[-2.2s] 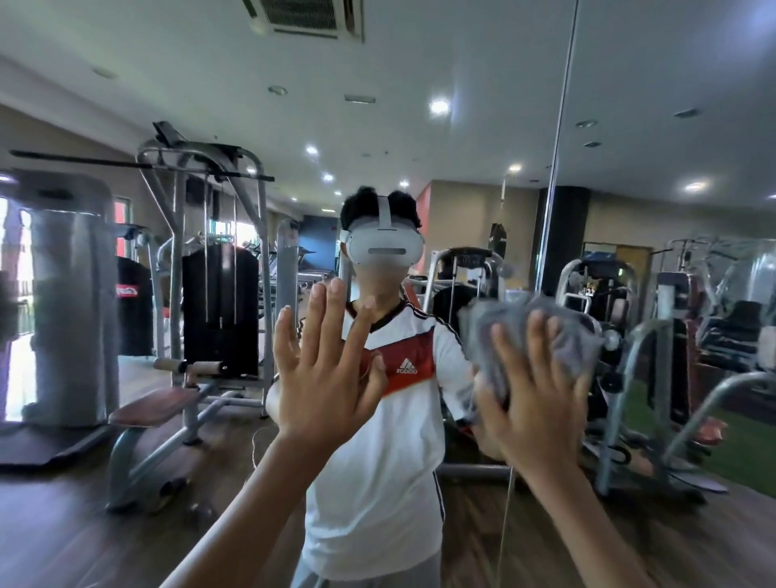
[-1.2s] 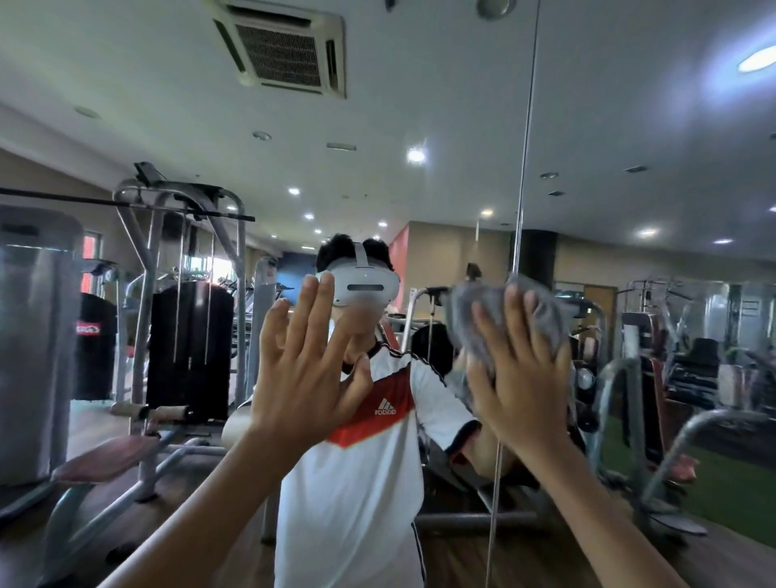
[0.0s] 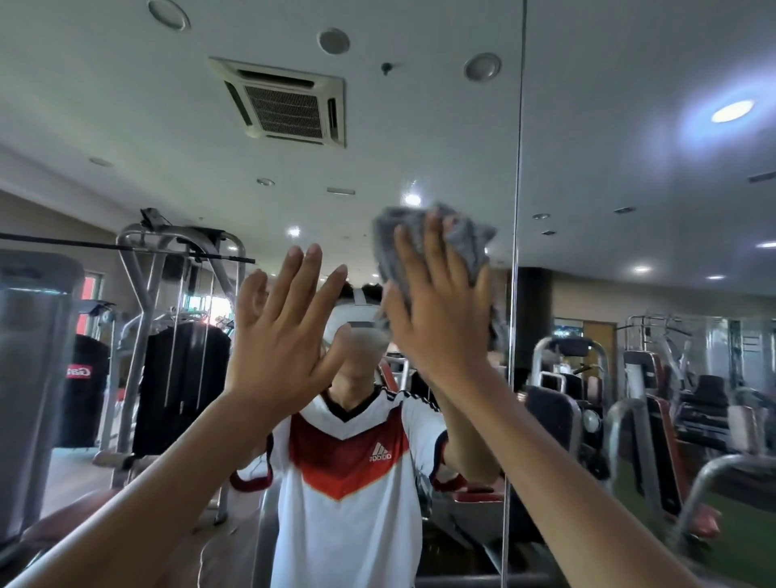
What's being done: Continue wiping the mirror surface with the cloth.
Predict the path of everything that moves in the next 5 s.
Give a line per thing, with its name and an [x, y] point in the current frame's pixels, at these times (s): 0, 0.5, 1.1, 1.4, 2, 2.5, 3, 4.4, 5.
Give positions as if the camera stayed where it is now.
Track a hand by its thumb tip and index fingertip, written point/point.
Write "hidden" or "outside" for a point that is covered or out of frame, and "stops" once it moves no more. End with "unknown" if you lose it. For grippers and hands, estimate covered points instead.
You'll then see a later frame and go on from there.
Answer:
gray cleaning cloth: [434, 257] [462, 241] [448, 270] [489, 183] [406, 194] [403, 190] [359, 137] [439, 71] [373, 51]
left hand: [344, 317]/[331, 261] [341, 319]/[330, 262] [342, 323]/[330, 268] [345, 320]/[331, 267] [325, 262]/[315, 221] [313, 183]/[302, 148] [286, 129]/[281, 71] [164, 186]/[177, 134] [143, 165]/[112, 90]
right hand: [392, 278]/[407, 225] [423, 262]/[425, 209] [425, 309]/[412, 254] [448, 188]/[470, 140] [380, 222]/[380, 168] [397, 232]/[377, 177] [340, 172]/[319, 117] [402, 66]/[440, 29] [329, 42]/[366, 1]

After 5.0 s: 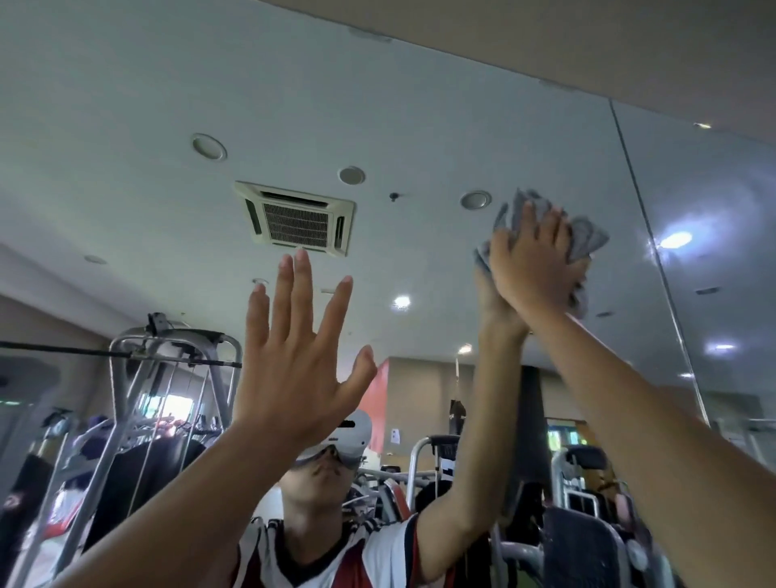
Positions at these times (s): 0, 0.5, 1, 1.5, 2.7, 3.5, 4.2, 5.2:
gray cleaning cloth: [542, 240] [491, 235] [389, 232] [275, 198] outside outside outside [133, 223]
left hand: [362, 345]/[337, 274] [271, 351]/[260, 284] [110, 344]/[124, 271] outside outside outside outside outside
right hand: [505, 231]/[530, 202] [455, 230]/[472, 196] [353, 236]/[366, 192] [231, 190]/[272, 153] outside outside outside [66, 237]/[95, 189]

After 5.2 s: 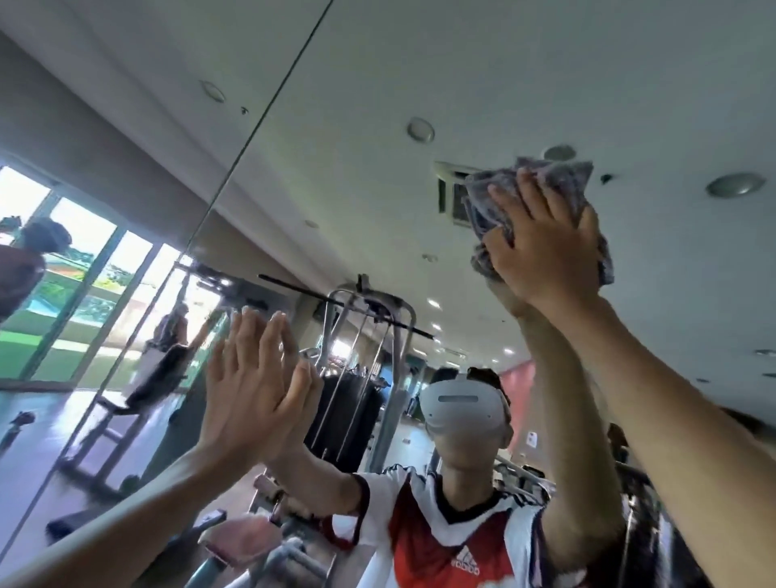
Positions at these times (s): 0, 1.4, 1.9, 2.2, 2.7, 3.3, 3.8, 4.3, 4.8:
gray cleaning cloth: [533, 213] outside outside outside outside outside outside [543, 329] [373, 311]
left hand: [301, 360]/[274, 315] [705, 451]/[645, 368] outside outside outside [600, 468]/[619, 410] [398, 381]/[416, 319] [284, 375]/[301, 319] [199, 367]/[213, 310]
right hand: [496, 223]/[495, 183] outside outside outside outside outside [706, 363]/[746, 317] [491, 341]/[513, 294] [338, 343]/[341, 290]

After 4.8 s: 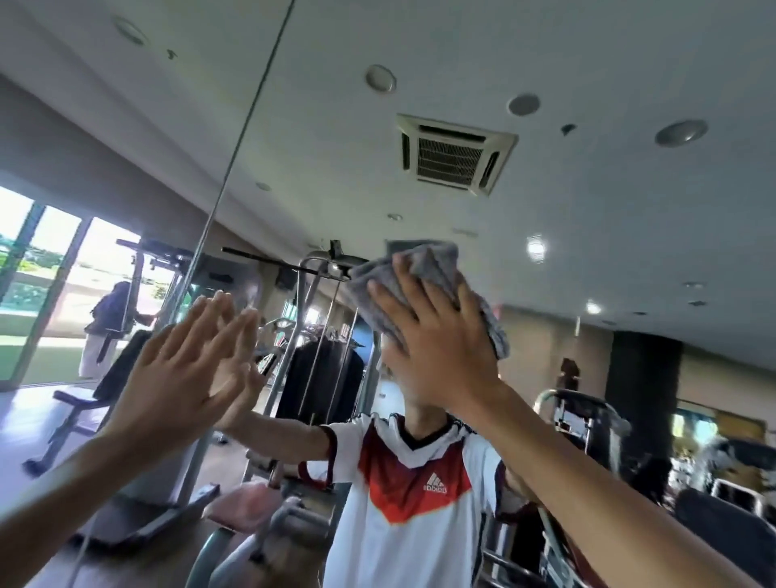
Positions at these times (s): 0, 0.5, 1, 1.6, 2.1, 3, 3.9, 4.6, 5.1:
gray cleaning cloth: [418, 293] [294, 295] [227, 264] [237, 289] [388, 272] [678, 417] outside outside outside
left hand: [248, 367]/[245, 305] [228, 373]/[226, 323] [213, 390]/[207, 341] [200, 442]/[168, 389] [228, 444]/[177, 399] [536, 483]/[503, 417] outside outside outside
right hand: [388, 328]/[382, 275] [287, 336]/[270, 293] [207, 308]/[174, 267] [218, 339]/[188, 300] [371, 319]/[350, 272] [662, 470]/[634, 407] outside outside outside

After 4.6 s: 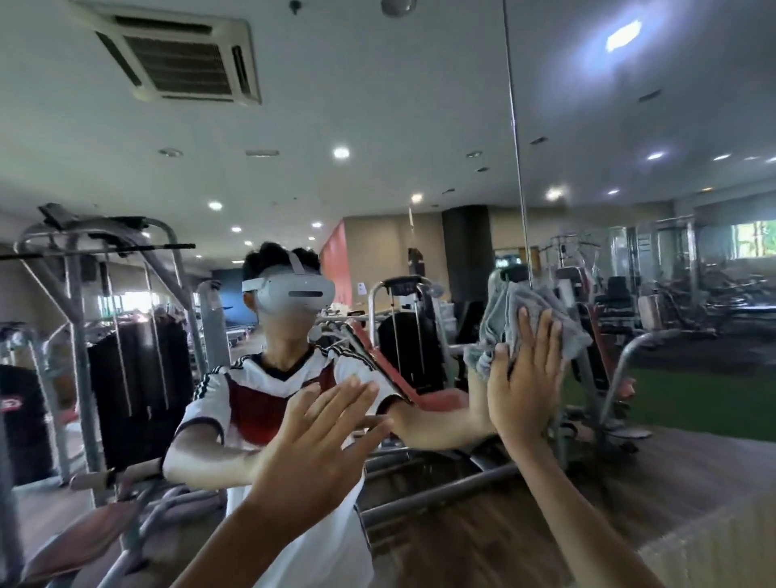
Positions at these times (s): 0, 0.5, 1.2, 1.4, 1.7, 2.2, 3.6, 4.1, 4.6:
gray cleaning cloth: [527, 325] [484, 357] [229, 474] [248, 357] [26, 461] outside outside outside [83, 471]
left hand: [354, 441]/[379, 415] [300, 460]/[323, 429] [47, 580]/[67, 521] outside outside outside outside outside outside
right hand: [506, 340]/[527, 310] [456, 372]/[483, 339] [207, 545]/[175, 482] [196, 383]/[224, 323] outside outside outside outside [53, 535]/[41, 467]

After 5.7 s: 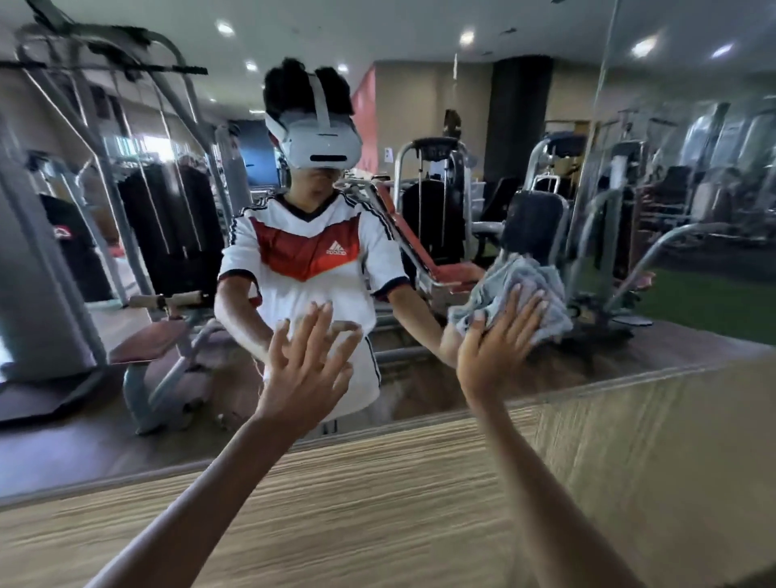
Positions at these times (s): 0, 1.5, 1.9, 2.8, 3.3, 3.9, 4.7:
gray cleaning cloth: [514, 301] [233, 408] [14, 418] outside outside [393, 388] [401, 403]
left hand: [343, 355]/[349, 323] [47, 450]/[19, 417] outside outside outside [225, 464]/[183, 414] [295, 502]/[281, 458]
right hand: [488, 308]/[523, 287] [225, 438]/[193, 410] [46, 458]/outside outside outside [373, 410]/[388, 378] [409, 416]/[415, 425]

